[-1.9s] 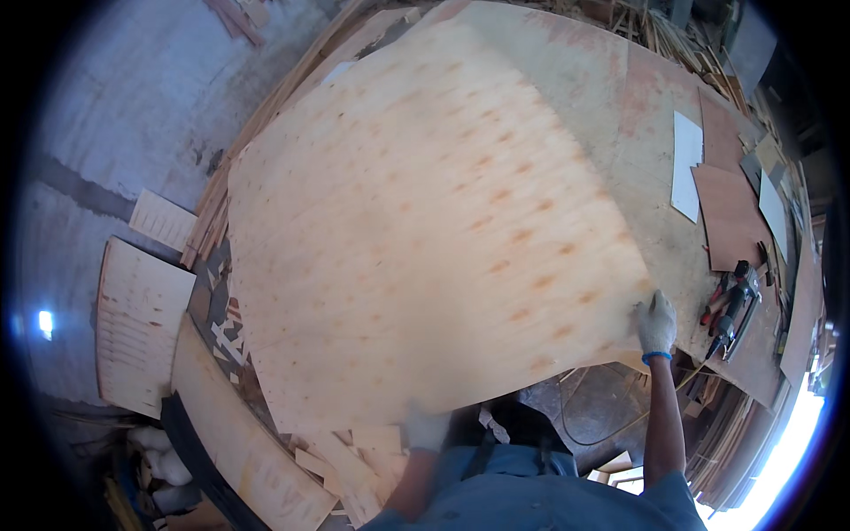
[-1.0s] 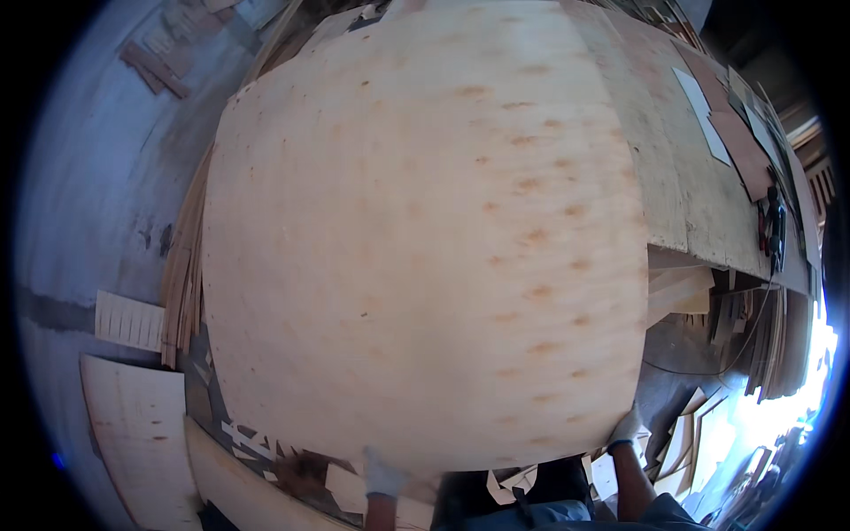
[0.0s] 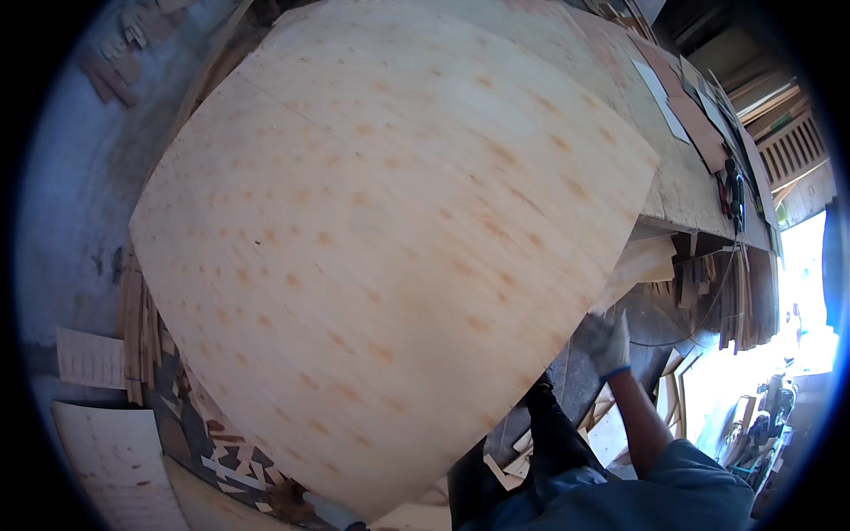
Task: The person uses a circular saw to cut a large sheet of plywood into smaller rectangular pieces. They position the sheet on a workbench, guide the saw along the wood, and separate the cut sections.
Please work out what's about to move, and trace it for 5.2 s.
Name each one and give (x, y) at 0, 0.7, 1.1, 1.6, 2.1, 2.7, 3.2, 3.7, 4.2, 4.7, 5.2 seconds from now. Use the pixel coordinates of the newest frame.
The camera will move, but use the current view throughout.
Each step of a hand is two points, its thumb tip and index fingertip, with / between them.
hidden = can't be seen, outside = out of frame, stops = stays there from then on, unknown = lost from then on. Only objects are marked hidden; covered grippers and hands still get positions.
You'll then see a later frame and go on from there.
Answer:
large pale plywood sheets: (372, 232) (377, 263) (440, 210) (482, 179) (477, 179) (608, 163) (541, 167) (459, 192) (399, 229) (373, 243) (412, 224)
gray pneumatic nail gun: (733, 190) (733, 190) (733, 190) (732, 191) (744, 188) (683, 205) (697, 179) (718, 161) (719, 170) stops
left hand: (307, 487)/(317, 476) (236, 460)/(247, 449) (435, 448)/(453, 430) (575, 366)/(582, 348) (600, 337)/(607, 325) (690, 325)/(678, 316) (647, 334)/(645, 323) (624, 320)/(615, 312) (583, 362)/(588, 354) (504, 406)/(491, 397) (469, 410)/(483, 395)
right hand: (607, 316)/(579, 318) (518, 415)/(512, 416) (593, 368)/(588, 355) (725, 192)/(734, 193) (738, 184)/(737, 189) (677, 206)/(668, 211) (694, 184)/(681, 184) (712, 172)/(713, 167) (664, 219)/(660, 217) (648, 229)/(640, 238) (643, 235)/(637, 240)

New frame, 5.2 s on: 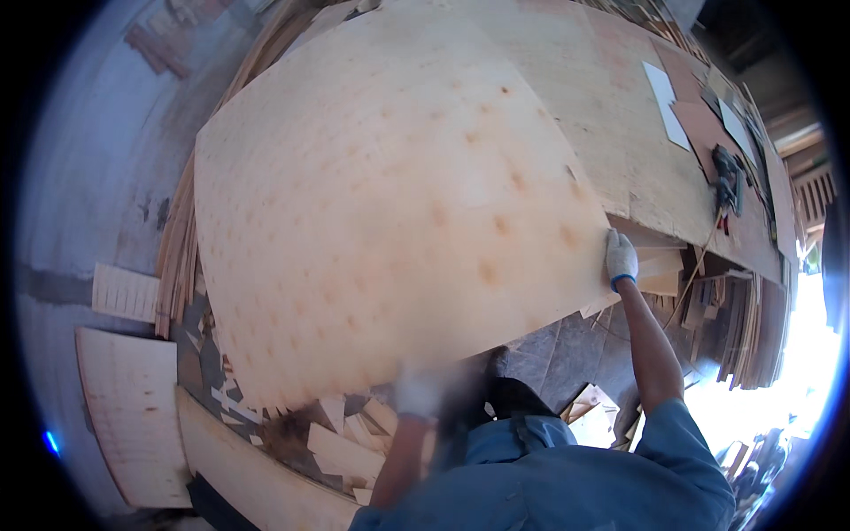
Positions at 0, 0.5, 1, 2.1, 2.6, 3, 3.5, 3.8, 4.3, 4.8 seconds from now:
large pale plywood sheets: (379, 199) (380, 191) (371, 196) (345, 230) (330, 234) (336, 234) (370, 215) (391, 227) (395, 221) (385, 215)
left hand: (409, 361)/(428, 353) (388, 366)/(414, 360) (377, 383)/(401, 381) (392, 400)/(386, 388) (312, 404)/(314, 395) (234, 374)/(237, 371) (284, 419)/(292, 413) (414, 460)/(419, 452) (379, 430)/(392, 430) (232, 285)/(246, 280)
right hand: (612, 231)/(611, 237) (608, 255)/(606, 260) (604, 284)/(603, 291) (603, 345)/(592, 347) (492, 381)/(467, 369) (516, 354)/(486, 347) (553, 338)/(537, 338) (535, 443)/(512, 444) (510, 465)/(487, 439) (456, 437)/(436, 416)

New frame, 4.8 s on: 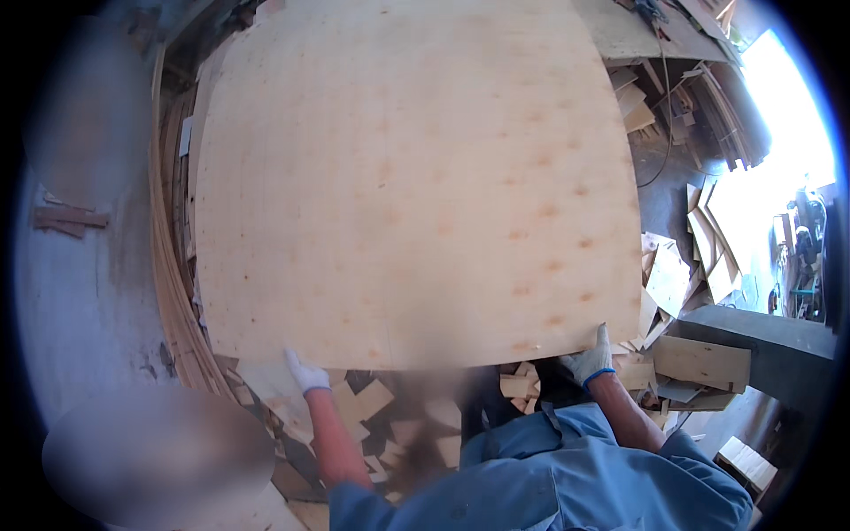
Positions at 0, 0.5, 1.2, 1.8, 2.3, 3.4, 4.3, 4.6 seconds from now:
large pale plywood sheets: (405, 166) (434, 174) (444, 215) (405, 277) (399, 229) (347, 351) hidden hidden
left hand: (285, 350)/(294, 337) (390, 399)/(397, 384) (479, 434)/(484, 419) (328, 469)/(331, 454) (394, 441)/(397, 426) outside/(338, 521) outside outside
right hand: (603, 324)/(570, 322) (671, 278)/(651, 273) (689, 278)/(672, 273) (641, 385)/(615, 378) (624, 310)/(605, 305) (735, 339)/(710, 309) unknown

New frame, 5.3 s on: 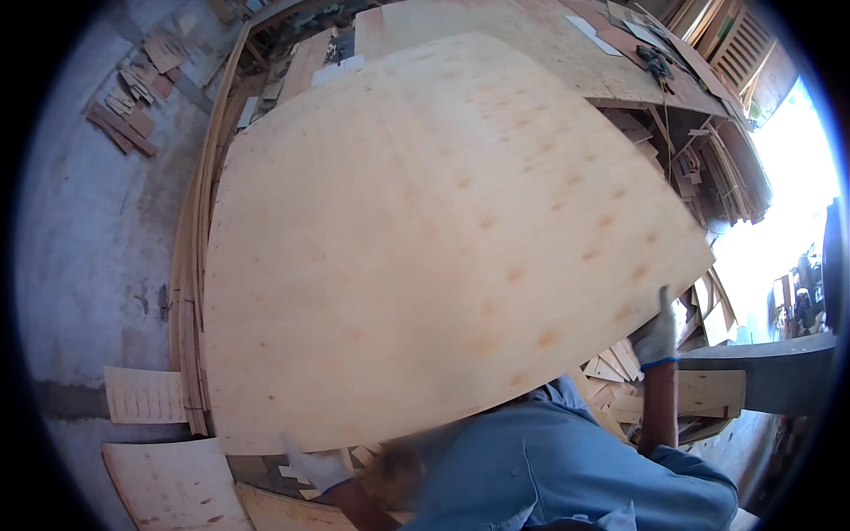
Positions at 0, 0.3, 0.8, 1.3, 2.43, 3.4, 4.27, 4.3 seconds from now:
large pale plywood sheets: (425, 212) (399, 220) (368, 228) (386, 225) (355, 218) (350, 217) (349, 208) (349, 207)
left hand: (283, 437)/(288, 419) (295, 423)/(301, 411) (246, 394)/(258, 385) (349, 414)/(361, 403) (254, 405)/(268, 397) (250, 395)/(262, 385) (244, 382)/(257, 375) (244, 381)/(257, 375)
right hand: (669, 285)/(645, 276) (572, 351)/(567, 337) (504, 391)/(485, 383) (596, 288)/(580, 290) (508, 377)/(491, 367) (511, 362)/(519, 345) (515, 339)/(502, 331) (518, 338)/(504, 330)

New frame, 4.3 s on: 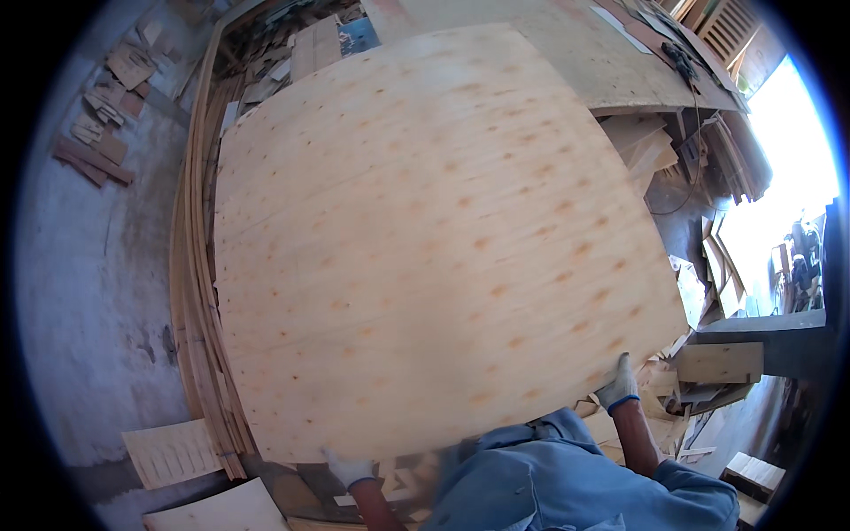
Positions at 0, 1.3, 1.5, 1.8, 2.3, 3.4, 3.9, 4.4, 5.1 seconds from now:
large pale plywood sheets: (425, 232) (422, 200) (427, 206) (431, 229) (431, 234) (418, 207) (411, 187) (414, 182) (414, 175)
left hand: (323, 449)/(331, 435) (309, 402)/(319, 389) (316, 414)/(324, 399) (335, 447)/(334, 434) (329, 452)/(336, 439) (317, 419)/(331, 406) (312, 388)/(323, 386) (305, 389)/(317, 382) (297, 376)/(311, 365)
right hand: (621, 354)/(602, 346) (613, 298)/(604, 303) (618, 316)/(608, 315) (620, 358)/(609, 357) (622, 362)/(611, 357) (619, 314)/(609, 313) (611, 293)/(603, 291) (608, 291)/(600, 289) (597, 284)/(592, 280)

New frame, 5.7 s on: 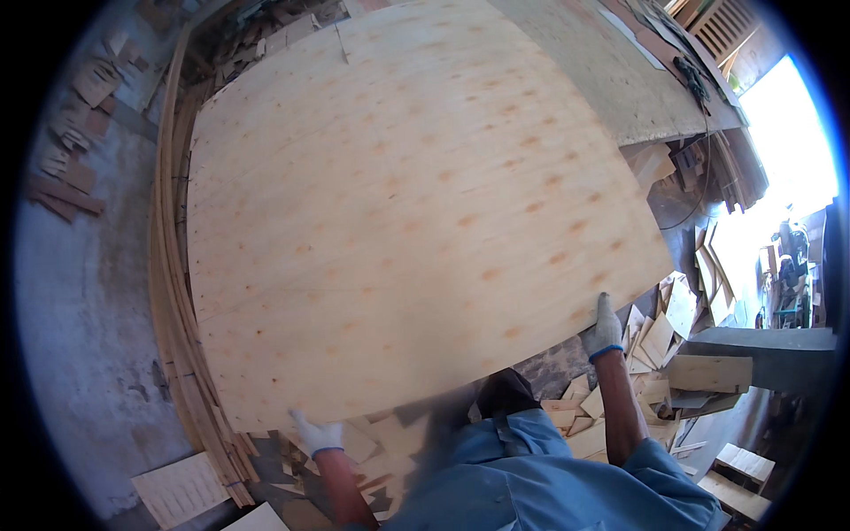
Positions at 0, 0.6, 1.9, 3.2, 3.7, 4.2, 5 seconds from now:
large pale plywood sheets: (398, 199) (392, 175) (377, 140) (359, 126) (357, 124) (356, 112) (351, 104)
left hand: (291, 408)/(301, 395) (279, 389)/(290, 375) (255, 323)/(267, 311) (301, 297)/(306, 290) (292, 279)/(298, 274) (290, 260)/(295, 256) (286, 235)/(294, 232)
right hand: (598, 299)/(592, 292) (592, 271)/(581, 271) (556, 213)/(547, 211) (498, 223)/(501, 223) (484, 214)/(495, 211) (481, 191)/(491, 191) (467, 182)/(488, 166)

